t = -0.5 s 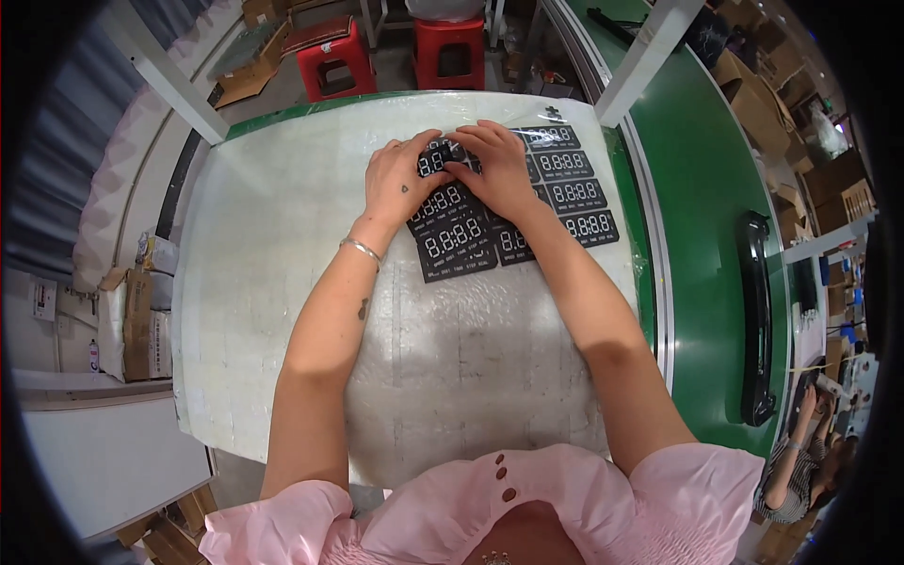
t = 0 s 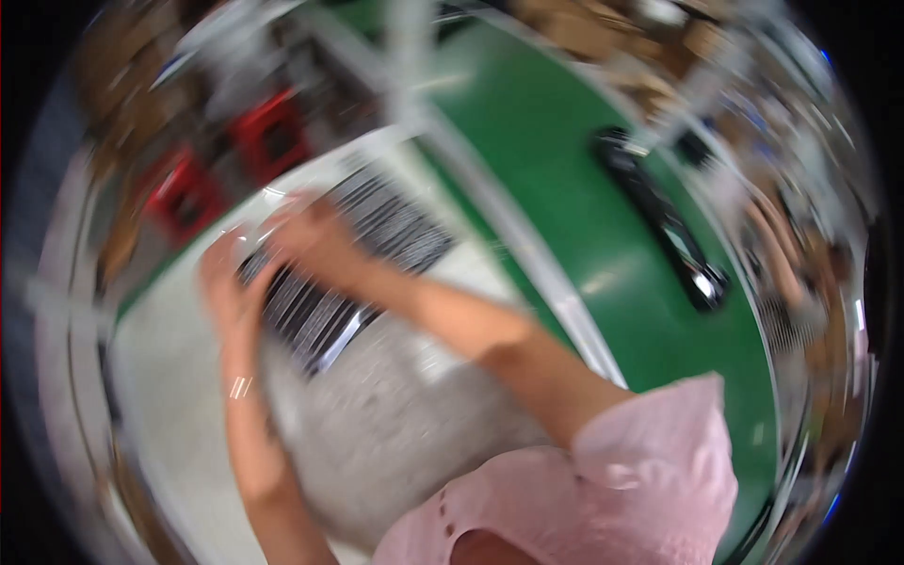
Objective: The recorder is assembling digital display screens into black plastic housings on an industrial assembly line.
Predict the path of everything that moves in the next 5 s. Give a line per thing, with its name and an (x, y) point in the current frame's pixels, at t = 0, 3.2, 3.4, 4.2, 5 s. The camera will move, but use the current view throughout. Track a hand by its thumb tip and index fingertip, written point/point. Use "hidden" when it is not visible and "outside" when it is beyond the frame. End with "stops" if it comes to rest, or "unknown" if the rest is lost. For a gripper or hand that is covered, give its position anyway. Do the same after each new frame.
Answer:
black digital display sticker: (263, 257) (485, 217) (466, 207) (382, 167) (456, 122)
left hand: (272, 259)/(239, 231) (396, 128)/(385, 110) (287, 224)/(271, 206) (261, 279)/(236, 247) (233, 281)/(219, 267)
right hand: (279, 249)/(275, 240) (474, 306)/(506, 246) (532, 309)/(572, 271) (375, 277)/(402, 187) (465, 217)/(487, 149)

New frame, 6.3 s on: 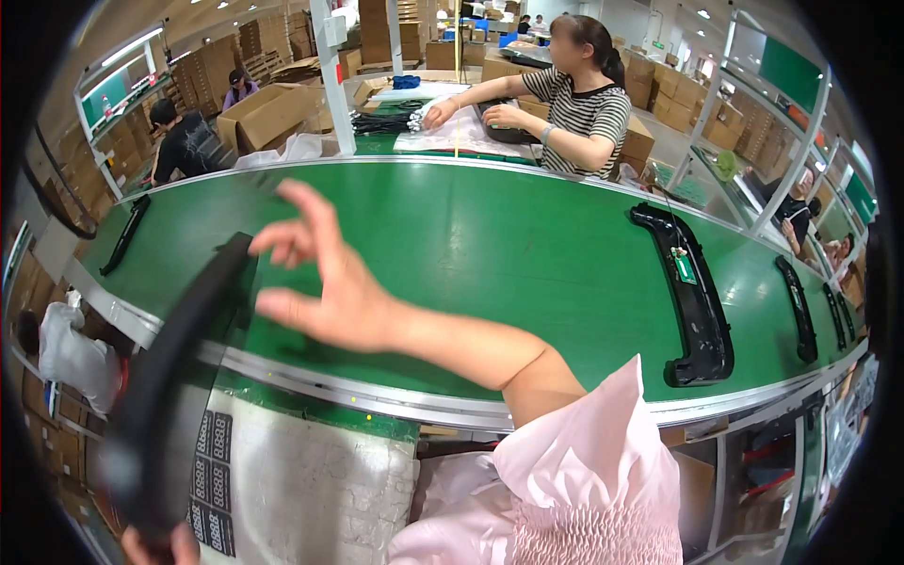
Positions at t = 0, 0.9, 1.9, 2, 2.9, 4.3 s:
black digital display sticker: (266, 182) (238, 350) (247, 484) (265, 494) (286, 505) (291, 506)
black plastic console housing: (169, 381) (308, 553) (308, 553) (308, 553) (307, 560) hidden
left hand: (165, 528)/(130, 517) (441, 492)/(437, 451) (390, 536)/(366, 508) (362, 554)/(346, 542) (322, 552)/(243, 541) unknown
right hand: (266, 309)/(286, 188) (268, 378)/(268, 334) (245, 461)/(229, 449) (262, 473)/(246, 464) (280, 484)/(261, 478) (284, 485)/(265, 478)

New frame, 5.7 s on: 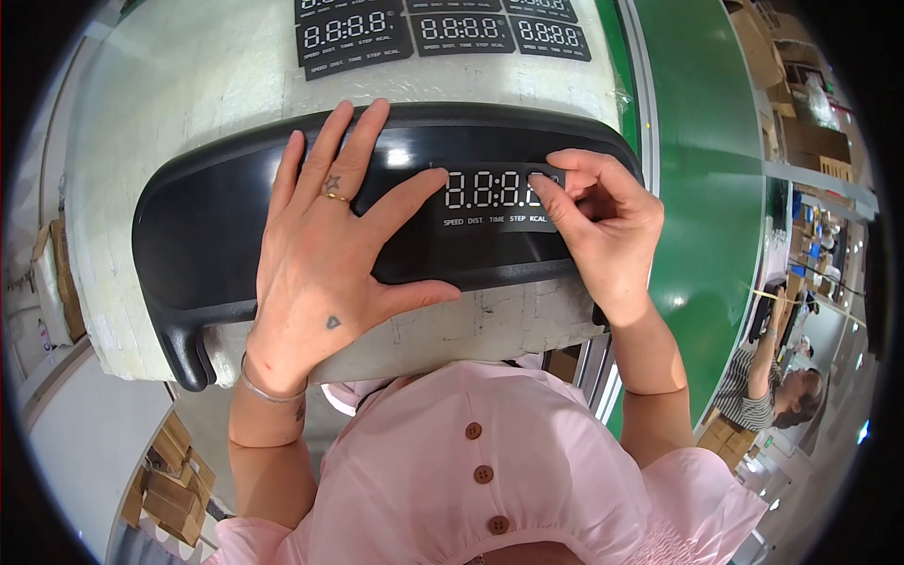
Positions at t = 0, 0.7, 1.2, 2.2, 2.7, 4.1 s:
black digital display sticker: (499, 199) (498, 201) (499, 196) (523, 205) hidden hidden
black plastic console housing: (388, 205) (391, 208) (393, 205) (408, 213) (768, 136) (734, 261)
left hand: (443, 292)/(427, 179) (435, 294)/(428, 179) (428, 298)/(432, 187) (441, 333)/(435, 310) (321, 132)/(328, 97) (375, 3)/outside
right hand: (538, 185)/(552, 160) (539, 186)/(554, 164) (533, 181)/(567, 145) (475, 175)/(496, 116) (777, 253)/(797, 249) outside

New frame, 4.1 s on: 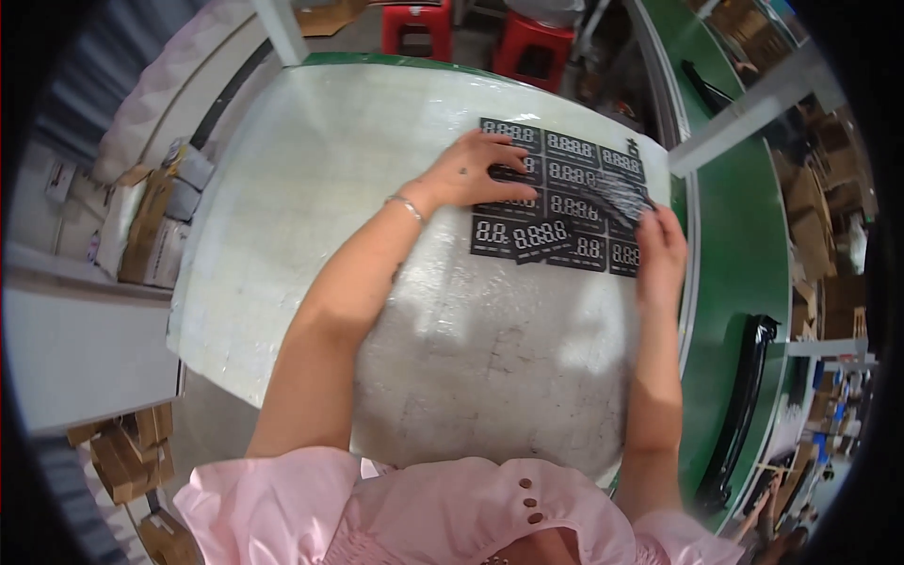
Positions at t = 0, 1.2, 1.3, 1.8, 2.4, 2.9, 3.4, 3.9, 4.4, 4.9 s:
black digital display sticker: (619, 199) (629, 202) (628, 200) (631, 199) (659, 199) (760, 182) (734, 108) (776, 219) hidden (711, 288)
black plastic console housing: (709, 89) (709, 89) (709, 89) (709, 89) (709, 89) (709, 89) (728, 133) (733, 200) (690, 313) (510, 345)
left hand: (523, 196)/(518, 168) (477, 140)/(480, 132) (474, 138)/(477, 131) (456, 118)/(461, 113) (439, 111)/(441, 94) (647, 405)/(670, 374) (646, 420)/(661, 382) (663, 404)/(683, 368) (623, 428)/(636, 381) (510, 373)/(487, 297)
right hand: (641, 215)/(641, 204) (650, 228)/(642, 222) (649, 227)/(641, 222) (644, 219)/(635, 218) (661, 227)/(658, 230) (747, 196)/(750, 192) (709, 136)/(735, 124) (742, 264)/(782, 239) (772, 462)/(808, 470) (679, 337)/(703, 306)

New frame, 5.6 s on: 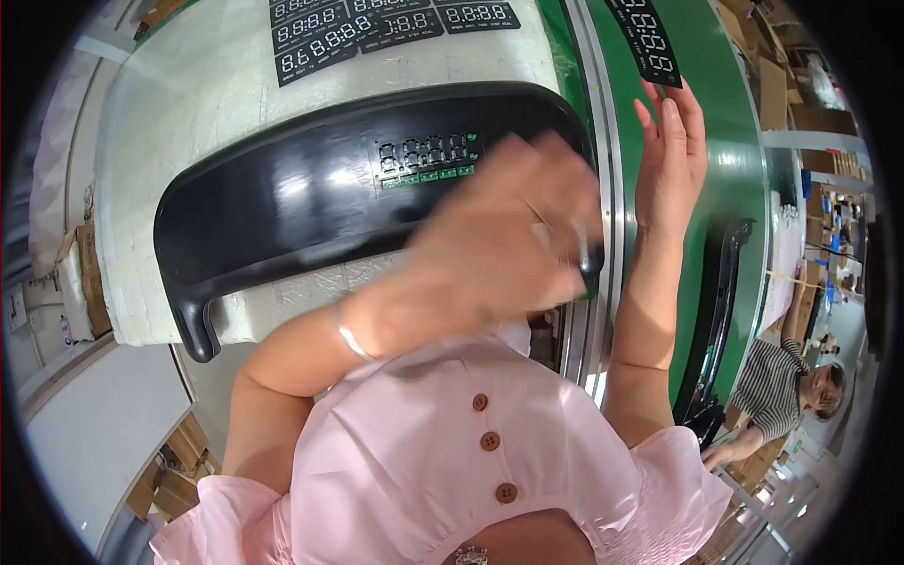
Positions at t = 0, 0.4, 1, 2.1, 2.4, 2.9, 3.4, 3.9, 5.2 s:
black digital display sticker: (644, 35) (595, 74) (477, 123) (448, 158) (448, 158) (448, 162) (439, 165) (432, 169) (438, 173)
black plastic console housing: (374, 181) (374, 181) (355, 185) (326, 194) (324, 195) (324, 194) (329, 196) (349, 194) (367, 189)
left hand: (556, 284)/(563, 221) (528, 283)/(540, 245) (407, 237)/(344, 98) (418, 241)/(354, 102) (420, 243)/(352, 103) (419, 245)/(354, 105) (406, 232)/(370, 149) (401, 234)/(370, 158) (401, 251)/(381, 174)
right hand: (670, 102)/(669, 75) (638, 97)/(637, 79) (533, 120)/(533, 90) (495, 143)/(490, 115) (496, 146)/(491, 116) (494, 146)/(489, 115) (493, 149)/(488, 117) (478, 152)/(483, 130) (492, 150)/(524, 108)

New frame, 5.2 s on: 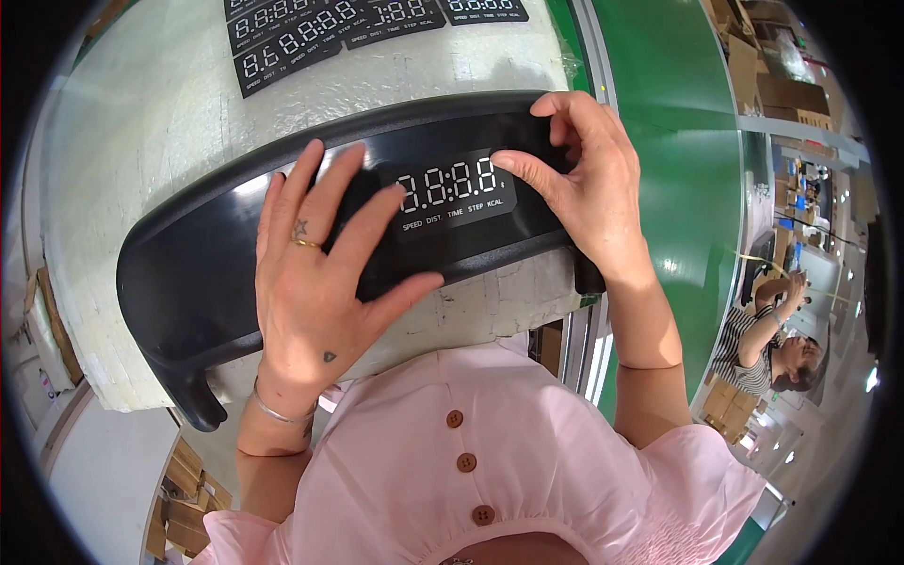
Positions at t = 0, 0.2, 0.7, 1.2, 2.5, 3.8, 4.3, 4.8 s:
black digital display sticker: (452, 191) (447, 190) (455, 189) (758, 186) hidden hidden hidden hidden
black plastic console housing: (367, 212) (365, 211) (377, 219) (755, 90) (709, 200) stops
black digital display sticker: (316, 34) (316, 34) (316, 34) (316, 34) outside (379, 15) outside outside
clear plastic backing film: hidden hidden hidden hidden outside (48, 166) hidden hidden
left hand: (415, 282)/(388, 197) (414, 294)/(397, 222) (429, 305)/(392, 299) (368, 202)/(371, 162) outside (62, 205)/(32, 201) (143, 84)/(135, 45) (446, 307)/(460, 297)
right hand: (507, 159)/(545, 113) (493, 188)/(526, 86) (400, 186)/(387, 123) (773, 180)/(792, 166) outside (404, 28)/(403, 11) (387, 0)/outside outside

